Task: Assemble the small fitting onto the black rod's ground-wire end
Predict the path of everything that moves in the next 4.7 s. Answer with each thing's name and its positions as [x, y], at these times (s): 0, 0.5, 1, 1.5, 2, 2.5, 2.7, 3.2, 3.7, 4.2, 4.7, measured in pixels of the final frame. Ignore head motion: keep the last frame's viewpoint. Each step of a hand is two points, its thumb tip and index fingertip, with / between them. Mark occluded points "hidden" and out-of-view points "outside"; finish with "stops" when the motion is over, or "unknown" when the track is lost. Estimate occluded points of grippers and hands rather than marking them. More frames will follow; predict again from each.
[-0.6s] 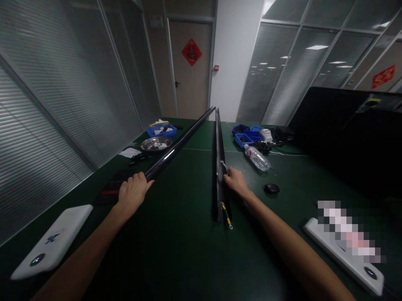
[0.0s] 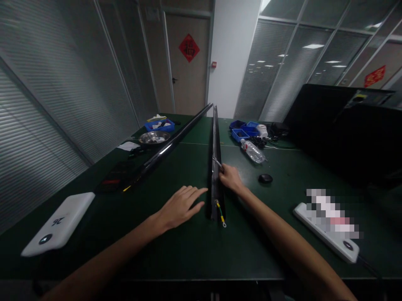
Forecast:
small silver wrench: [218, 163] [226, 174] [220, 186] [219, 188] [234, 189] [227, 194] [227, 196] [226, 197] [227, 198] stops
left hand: [196, 206]/[201, 193] [183, 218]/[194, 207] [200, 247]/[209, 207] [196, 222]/[208, 211] [205, 204]/[213, 199] [213, 207]/[215, 210] [213, 208]/[214, 213] stops
right hand: [215, 176]/[213, 177] [219, 182]/[221, 190] [216, 193]/[219, 201] [221, 196]/[214, 194] [233, 184]/[226, 191] [223, 187]/[218, 198] [222, 190]/[219, 202] [220, 194]/[217, 203] [221, 196]/[218, 203] [221, 197]/[221, 205] [221, 198]/[220, 207]

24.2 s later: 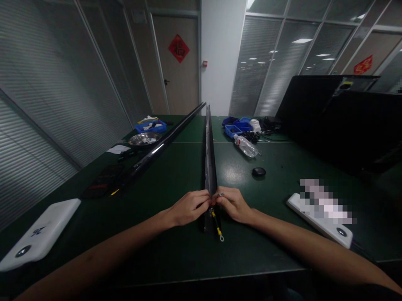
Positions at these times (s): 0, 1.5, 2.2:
small silver wrench: [217, 199] [235, 166] hidden
black computer mouse: [259, 172] [259, 172] [249, 180]
left hand: [204, 205]/[208, 210] [204, 203]/[207, 212] [207, 223]/[214, 222]
right hand: [210, 202]/[208, 210] [224, 173]/[228, 178] [239, 187]/[242, 187]

